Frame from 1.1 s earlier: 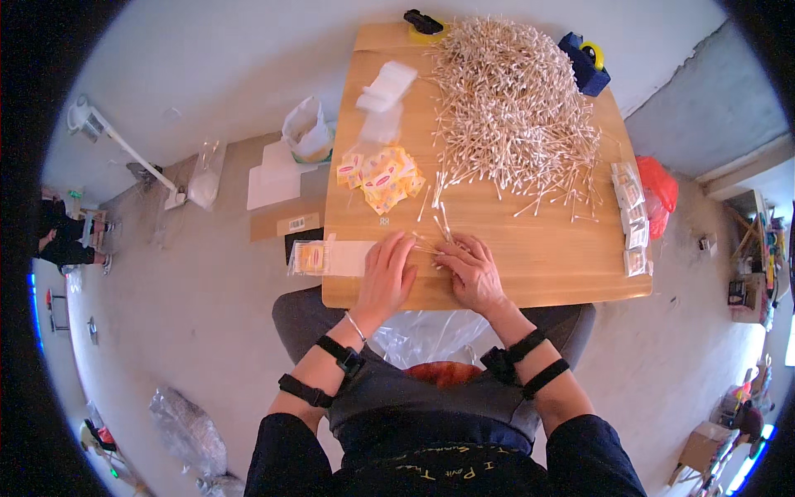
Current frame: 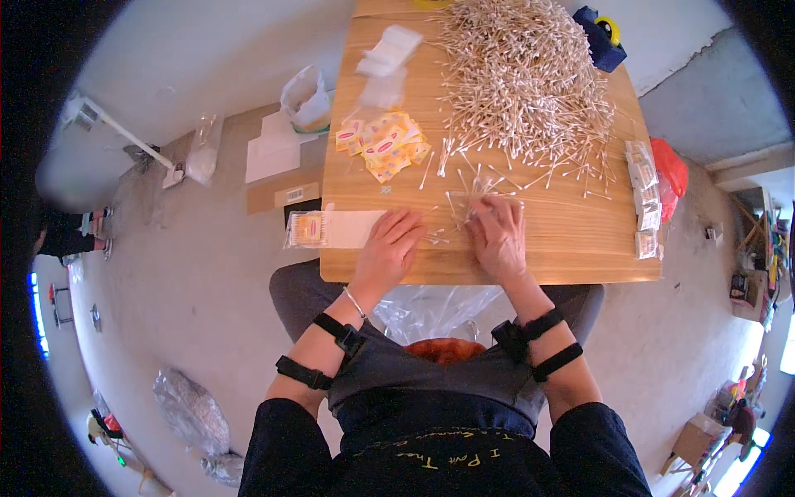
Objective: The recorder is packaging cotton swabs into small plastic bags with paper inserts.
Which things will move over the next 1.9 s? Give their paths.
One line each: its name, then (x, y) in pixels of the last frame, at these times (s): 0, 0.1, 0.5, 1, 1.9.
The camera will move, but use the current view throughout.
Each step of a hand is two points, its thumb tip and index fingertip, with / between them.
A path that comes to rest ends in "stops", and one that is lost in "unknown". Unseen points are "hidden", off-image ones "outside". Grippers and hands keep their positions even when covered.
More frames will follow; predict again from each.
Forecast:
right hand: (473, 229)/(472, 205) (483, 217)/(483, 193) (465, 228)/(465, 216) (477, 220)/(478, 215) (443, 235)/(440, 222)

